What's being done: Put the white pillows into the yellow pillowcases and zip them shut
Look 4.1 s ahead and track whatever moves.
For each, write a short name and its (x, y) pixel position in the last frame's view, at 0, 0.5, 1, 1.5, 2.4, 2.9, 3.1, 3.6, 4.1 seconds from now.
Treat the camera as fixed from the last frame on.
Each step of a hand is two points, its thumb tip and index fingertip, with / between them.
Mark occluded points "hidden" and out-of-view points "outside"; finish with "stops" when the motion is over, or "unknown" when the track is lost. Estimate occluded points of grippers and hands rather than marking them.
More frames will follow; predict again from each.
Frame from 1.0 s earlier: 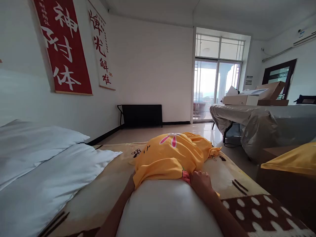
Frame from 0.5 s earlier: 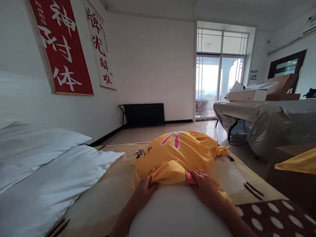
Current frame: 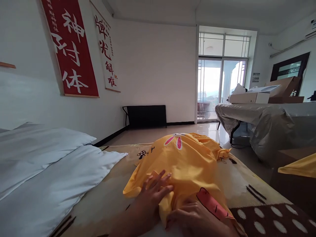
yellow pillowcase with rabbit and carrot print: (178, 171) (175, 170) (177, 180) (177, 179) (177, 180) (174, 180) (176, 177) (176, 179) (180, 175)
left hand: (155, 207)/(170, 190) (149, 222)/(146, 220) (160, 191)/(162, 184) (156, 188)/(158, 180) (150, 177)/(151, 181) (147, 174)/(147, 177) (154, 178)/(153, 183) (159, 189)/(150, 203) (152, 190)/(149, 182)

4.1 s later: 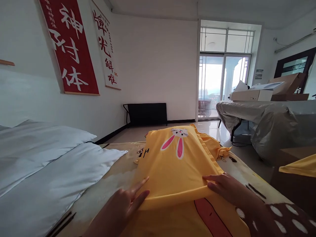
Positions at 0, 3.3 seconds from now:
yellow pillowcase with rabbit and carrot print: (178, 174) (176, 161)
left hand: (148, 189)/(147, 181) (113, 148)/(115, 149)
right hand: (207, 183)/(204, 183) (232, 137)/(228, 141)

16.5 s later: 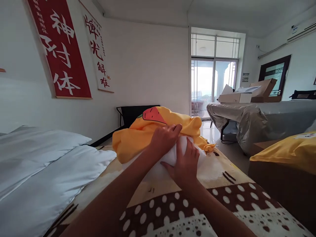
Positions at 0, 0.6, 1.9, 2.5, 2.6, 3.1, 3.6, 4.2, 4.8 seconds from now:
yellow pillowcase with rabbit and carrot print: (153, 130) (143, 111) (152, 120) (156, 120) (160, 120) (167, 124) (158, 128) (156, 142) (165, 127)
white pillow: (170, 158) (165, 143) (153, 157) (148, 151) (164, 149) (175, 146) (176, 144) (179, 151) (176, 152)
left hand: (174, 132)/(176, 133) (169, 101)/(170, 97) (171, 129)/(172, 132) (122, 138)/(127, 132) (128, 137)/(134, 131) (133, 144)/(141, 138) (146, 158)/(153, 148) (176, 182)/(183, 172) (110, 171)/(104, 159)
right hand: (163, 160)/(177, 141) (167, 113)/(168, 111) (162, 138)/(164, 132) (158, 153)/(155, 141) (139, 170)/(133, 156) (149, 157)/(146, 144) (157, 161)/(151, 162) unknown

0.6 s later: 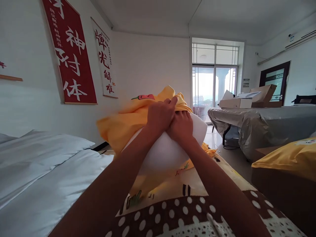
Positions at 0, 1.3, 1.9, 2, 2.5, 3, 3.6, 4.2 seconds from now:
yellow pillowcase with rabbit and carrot print: (146, 118) (154, 126) (157, 126) (161, 126) (168, 130) (159, 134) (157, 146) (166, 132)
white pillow: (165, 148) (154, 162) (149, 156) (164, 154) (175, 151) (176, 149) (179, 156) (176, 157)
left hand: (169, 109)/(171, 105) (171, 134)/(172, 137) (126, 143)/(130, 137) (131, 142)/(137, 136) (135, 149)/(143, 143) (147, 162)/(154, 153) (176, 187)/(182, 177) (113, 175)/(109, 162)
right hand: (168, 120)/(169, 117) (163, 143)/(165, 137) (159, 158)/(156, 146) (140, 174)/(135, 161) (150, 161)/(147, 149) (157, 166)/(152, 166) unknown

